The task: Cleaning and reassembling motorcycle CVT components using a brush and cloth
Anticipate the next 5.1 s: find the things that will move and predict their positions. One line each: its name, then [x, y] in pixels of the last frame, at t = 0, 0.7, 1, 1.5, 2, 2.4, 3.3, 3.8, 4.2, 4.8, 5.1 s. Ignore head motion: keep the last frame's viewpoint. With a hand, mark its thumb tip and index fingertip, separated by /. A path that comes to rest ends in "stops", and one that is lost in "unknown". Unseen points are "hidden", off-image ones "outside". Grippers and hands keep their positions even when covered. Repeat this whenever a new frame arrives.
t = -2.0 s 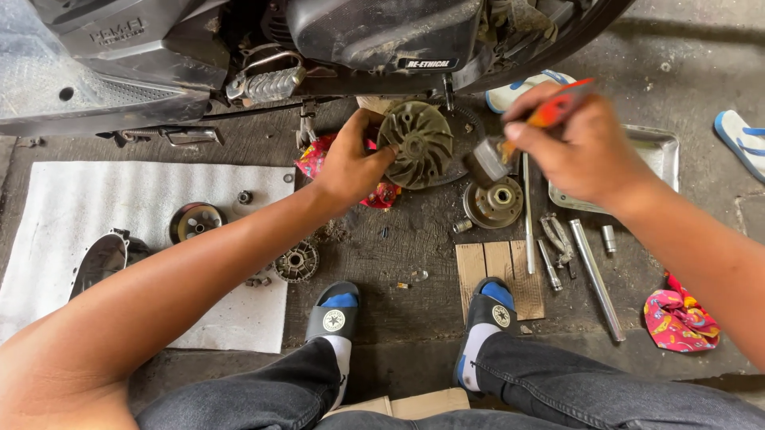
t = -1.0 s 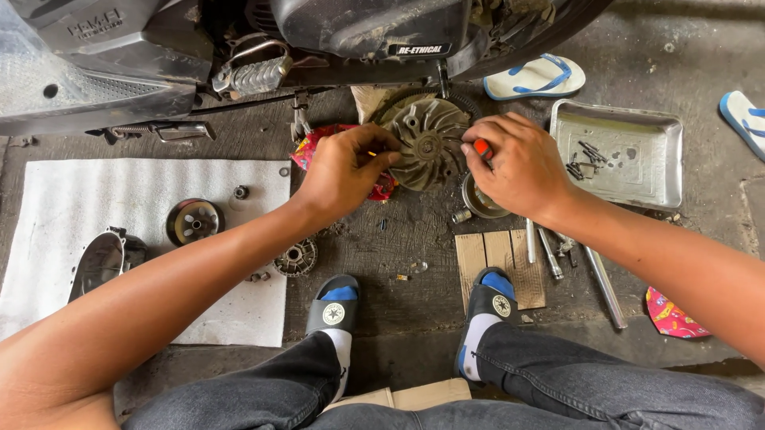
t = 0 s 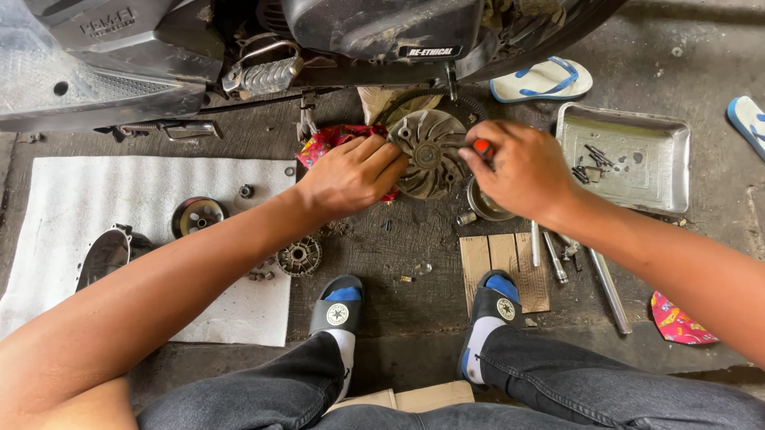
orange-handled paintbrush: [482, 148] [472, 128] [466, 127] [466, 125] [474, 120] [461, 141] [475, 139] [468, 169] [474, 141] [463, 149] [471, 137]
finned drive face plate: [427, 154] [419, 152] [423, 157] [420, 152] [421, 147] [415, 144] [411, 138] [409, 116] [408, 107] [411, 106] [413, 125]
left hand: [398, 158]/[400, 159] [391, 157]/[399, 152] [395, 160]/[407, 151] [395, 157]/[403, 148] [394, 156]/[398, 149] [392, 158]/[401, 146] [387, 150]/[389, 146] [383, 124]/[383, 130] [383, 123]/[386, 128] [390, 130]/[394, 118] [385, 140]/[395, 131]
right hand: [470, 146]/[472, 145] [449, 123]/[462, 116] [449, 134]/[467, 121] [445, 139]/[466, 121] [453, 126]/[471, 115] [447, 158]/[456, 144] [457, 142]/[474, 139] [443, 172]/[459, 168] [457, 137]/[477, 138] [453, 163]/[471, 150] [459, 151]/[473, 136]

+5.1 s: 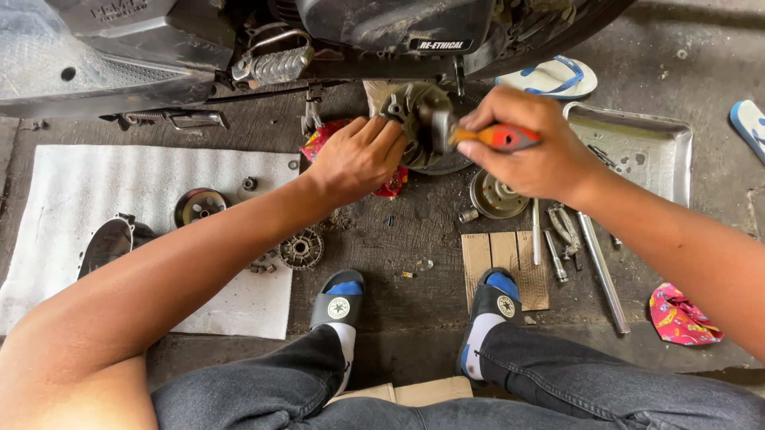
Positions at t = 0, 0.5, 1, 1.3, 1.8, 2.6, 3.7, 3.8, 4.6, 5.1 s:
orange-handled paintbrush: [475, 135] [464, 130] [464, 136] [465, 133] [484, 93] [487, 132] [492, 111] [479, 149] [484, 139] [476, 145]
finned drive face plate: [417, 123] [420, 132] [419, 135] [416, 136] [412, 144] [410, 136] [409, 121] [409, 117] stops
left hand: [389, 138]/[399, 129] [396, 147]/[400, 140] [392, 143]/[390, 148] [388, 145]/[398, 138] [381, 151]/[392, 146] [390, 156]/[392, 147] [375, 150]/[389, 136] [376, 147]/[386, 135] [378, 136]/[381, 129] [380, 136]/[383, 131]
right hand: [463, 149]/[477, 134] [459, 144]/[465, 130] [456, 140]/[462, 136] [453, 142]/[454, 135] [476, 105]/[480, 95] [471, 132]/[461, 130] [483, 119]/[484, 114] [471, 163]/[470, 156] [474, 147]/[472, 146] [468, 155]/[466, 154]

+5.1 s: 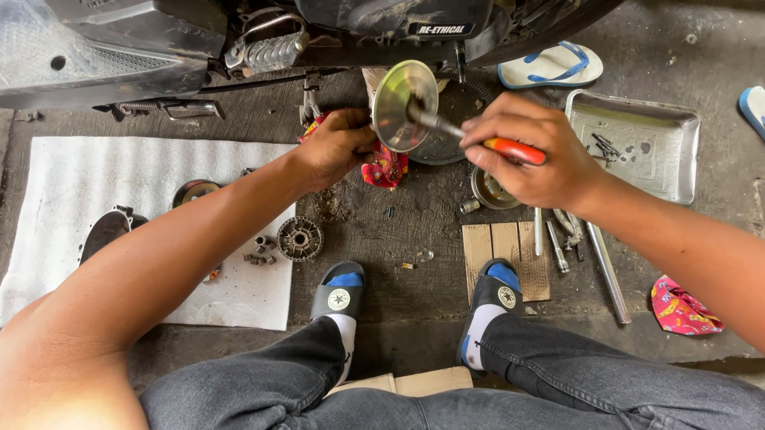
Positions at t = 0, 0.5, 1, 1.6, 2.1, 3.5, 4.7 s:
orange-handled paintbrush: [478, 137] [476, 143] [485, 127] [476, 129] [476, 115] [408, 174] [417, 150]
finned drive face plate: [405, 106] [406, 106] [400, 109] [418, 118] [411, 120] [238, 211] [197, 318]
left hand: [380, 128]/[383, 123] [378, 136]/[388, 126] [365, 129]/[369, 113] [399, 142]/[400, 130] [390, 139]/[395, 126] [208, 233]/[211, 221] [189, 348]/[188, 343]
right hand: [469, 148]/[467, 147] [467, 157]/[463, 149] [477, 134]/[485, 129] [464, 137]/[474, 129] [468, 120]/[486, 115] [415, 171]/[421, 161] [438, 140]/[433, 136]

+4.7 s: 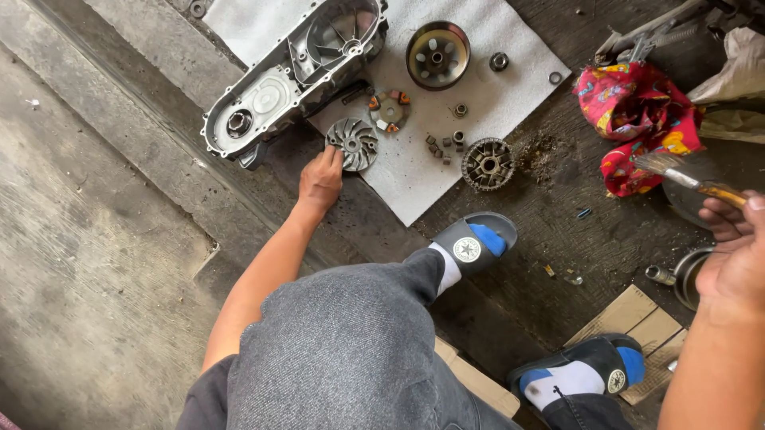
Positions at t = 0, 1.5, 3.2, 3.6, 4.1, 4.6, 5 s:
orange-handled paintbrush: [711, 190] [727, 217] outside outside outside outside outside
finned drive face plate: [351, 143] [404, 118] stops
dark clutch bell: [438, 55] [469, 53] [601, 117] stops
variator pulley with roller slots: [488, 165] [488, 165] [488, 165] [488, 165] [504, 161] [599, 183] outside
left hand: [335, 162]/[337, 158] [460, 81]/[468, 71] [633, 105]/[632, 94] [581, 132]/[651, 117] [473, 182]/[514, 140] [568, 210]/[618, 147] outside
right hand: [756, 204]/[748, 194] [743, 220]/[755, 220] outside outside outside outside outside

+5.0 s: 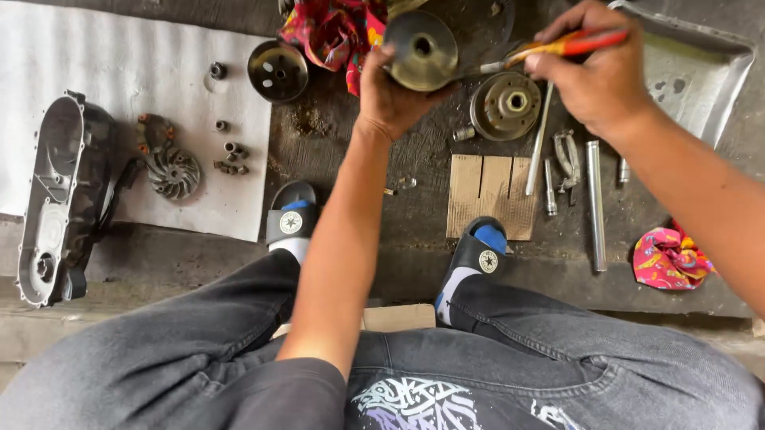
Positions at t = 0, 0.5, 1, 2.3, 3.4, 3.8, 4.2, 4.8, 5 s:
orange-handled paintbrush: [538, 51] [521, 77] [504, 102] [493, 125] [502, 115] [518, 97] [552, 83] [534, 73] [533, 86]
variator pulley with roller slots: [420, 50] [445, 102] [408, 132] [373, 143] [467, 90] [468, 89] [464, 94] [466, 95] [457, 87]
left hand: [389, 50]/[418, 36] [390, 69]/[439, 70] [418, 144]/[409, 127] [392, 164]/[351, 125] [481, 128]/[433, 81] [488, 131]/[434, 65] [483, 131]/[428, 69] [488, 131]/[442, 96] [478, 117]/[438, 91]
right hand: [533, 66]/[546, 44] [504, 78]/[514, 71] [496, 111]/[495, 101] [491, 138]/[488, 126] [496, 131]/[492, 126] [521, 113]/[514, 105] [539, 93]/[539, 91] [532, 85]/[531, 80] [525, 100]/[527, 94]

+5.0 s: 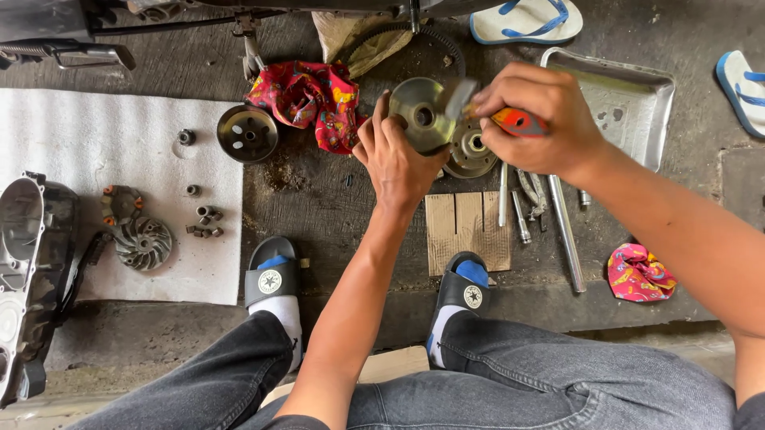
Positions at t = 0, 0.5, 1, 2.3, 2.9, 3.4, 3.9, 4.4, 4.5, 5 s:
orange-handled paintbrush: [490, 113] [480, 96] [492, 112] [478, 120] [503, 93] [490, 133] [489, 118] [481, 108] [473, 108] [479, 103]
variator pulley with roller slots: [422, 116] [424, 114] [409, 113] [439, 127] [437, 127] [418, 115] [430, 119] stops
left hand: [445, 142]/[404, 120] [452, 132]/[390, 104] [440, 139]/[368, 100] [458, 162]/[429, 153] [457, 160]/[425, 155] [442, 150]/[412, 136] [454, 153]/[422, 144] [458, 154]/[423, 144] [457, 152]/[424, 136] [456, 154]/[426, 144]
right hand: [485, 126]/[486, 121] [476, 113]/[482, 103] [492, 123]/[495, 117] [483, 137]/[474, 129] [504, 104]/[509, 98] [491, 137]/[493, 138] [486, 128]/[488, 123] [480, 117]/[477, 114] [471, 123]/[472, 118] [477, 116]/[479, 111]

